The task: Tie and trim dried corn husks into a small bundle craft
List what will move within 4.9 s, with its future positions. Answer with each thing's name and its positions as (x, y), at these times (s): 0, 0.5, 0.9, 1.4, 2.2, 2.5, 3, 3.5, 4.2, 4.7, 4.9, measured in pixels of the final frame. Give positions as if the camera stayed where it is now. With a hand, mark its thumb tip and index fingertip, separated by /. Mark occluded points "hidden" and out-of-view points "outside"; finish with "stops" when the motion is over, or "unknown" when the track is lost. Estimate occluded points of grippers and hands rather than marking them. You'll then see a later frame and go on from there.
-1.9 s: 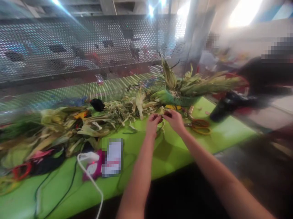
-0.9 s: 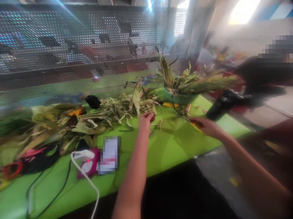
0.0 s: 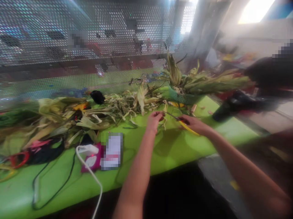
yellow-handled scissors: (183, 123) (182, 124) (183, 124) (186, 124) (194, 119) stops
small corn husk bundle: (164, 114) (165, 114) (165, 115) (162, 118) (162, 121) (163, 123) (161, 113) (162, 112) stops
left hand: (158, 112)/(157, 113) (160, 114)/(158, 114) (161, 113)/(158, 114) (158, 112)/(155, 113) (155, 118)/(154, 116) (158, 128)/(156, 125) (160, 117)/(156, 115) (159, 117)/(156, 115) (160, 115)/(158, 115) stops
right hand: (172, 126)/(171, 121) (171, 126)/(169, 123) (171, 125)/(171, 124) (178, 119)/(175, 116) (161, 107)/(162, 109) (164, 107)/(165, 108) (160, 111)/(161, 112) (159, 113)/(160, 114) (159, 114)/(161, 116) (159, 112)/(160, 113) (160, 111)/(160, 113)

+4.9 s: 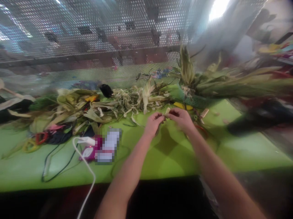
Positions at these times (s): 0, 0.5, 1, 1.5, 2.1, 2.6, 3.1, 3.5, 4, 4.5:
small corn husk bundle: (166, 114) (166, 115) (164, 115) (163, 115) (160, 115) (159, 115) (162, 116) (158, 121) (157, 122) hidden
small wad of green twine: hidden hidden hidden hidden hidden hidden hidden (197, 119) (195, 118) (168, 114)
left hand: (159, 117)/(159, 117) (161, 117)/(159, 117) (159, 116)/(157, 116) (158, 116)/(157, 116) (155, 114)/(153, 113) (153, 113)/(151, 115) (156, 116)/(155, 116) (154, 120)/(152, 121) (152, 122)/(150, 121) (163, 118)/(162, 108)
right hand: (160, 114)/(162, 115) (160, 114)/(163, 117) (160, 116)/(161, 117) (159, 116)/(160, 115) (155, 118)/(158, 119) (155, 120)/(155, 120) (157, 117)/(160, 117) (164, 113)/(164, 115) (191, 121)/(188, 115) (168, 117)/(165, 111)

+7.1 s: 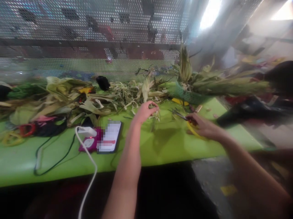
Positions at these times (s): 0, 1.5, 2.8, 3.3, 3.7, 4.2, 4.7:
small corn husk bundle: (156, 116) hidden (155, 116) (158, 109) (158, 110) (160, 109) (161, 109)
left hand: (154, 108)/(151, 108) (161, 108)/(161, 101) (150, 118)/(148, 113) (153, 102)/(153, 108) (153, 107)/(154, 110) (156, 108)/(155, 108) (156, 107)/(155, 108)

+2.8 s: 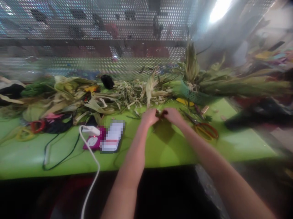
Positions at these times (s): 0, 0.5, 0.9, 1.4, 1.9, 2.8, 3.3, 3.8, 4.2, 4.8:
small corn husk bundle: (158, 117) (161, 110) (162, 111) (164, 110) stops
left hand: (153, 119)/(152, 113) (157, 102)/(157, 108) (157, 108)/(157, 110) (160, 109)/(159, 108) (160, 108)/(159, 108) (160, 106)/(158, 107) (160, 106)/(159, 107) (158, 106)/(155, 107) (160, 107)/(157, 107) (161, 108)/(160, 107)
right hand: (157, 115)/(156, 115) (165, 105)/(163, 105) (162, 108)/(159, 107) (161, 108)/(162, 108) (162, 106)/(163, 108) (161, 108)/(160, 108) (162, 108)/(162, 110) (161, 109)/(159, 107) (163, 107)/(162, 108) (162, 108)/(161, 106)

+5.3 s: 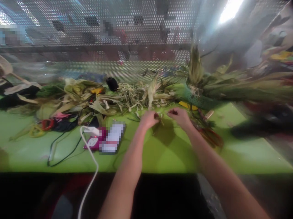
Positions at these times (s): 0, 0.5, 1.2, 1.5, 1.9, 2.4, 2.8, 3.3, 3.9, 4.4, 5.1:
small corn husk bundle: (161, 117) (165, 109) (167, 109) (168, 109) (169, 109) (170, 110) (171, 110) (170, 110) (171, 111) (169, 119) (168, 114)
left hand: (154, 121)/(153, 117) (152, 121)/(153, 115) (158, 110)/(157, 109) (161, 111)/(160, 109) (162, 112)/(160, 109) (164, 112)/(162, 110) (164, 112)/(161, 111) (163, 112)/(160, 112) (164, 113)/(162, 112) (150, 106)/(148, 106) (161, 115)/(158, 115)
right hand: (160, 114)/(161, 114) (164, 110)/(164, 109) (165, 108)/(166, 108) (163, 109)/(166, 109) (164, 110)/(165, 111) (164, 111)/(165, 112) (164, 112)/(166, 114) (164, 110)/(166, 110) (164, 110)/(166, 111) (163, 124)/(162, 124) (165, 114)/(168, 113)

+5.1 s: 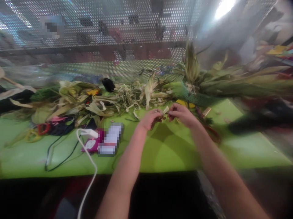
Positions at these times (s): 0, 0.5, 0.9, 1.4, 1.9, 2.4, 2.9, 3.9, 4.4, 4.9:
left hand: (158, 114)/(155, 114) (157, 112)/(153, 112) (158, 120)/(158, 119) (158, 111)/(154, 111) (157, 114)/(156, 114) (159, 114)/(157, 112) (156, 111)/(153, 111) (156, 110)/(152, 109) (159, 118)/(158, 116) (156, 110)/(152, 109)
right hand: (162, 113)/(165, 112) (162, 113)/(162, 114) (161, 115)/(160, 116) (160, 113)/(161, 114) (160, 114)/(159, 117) (160, 112)/(163, 113) (159, 114)/(158, 116) stops

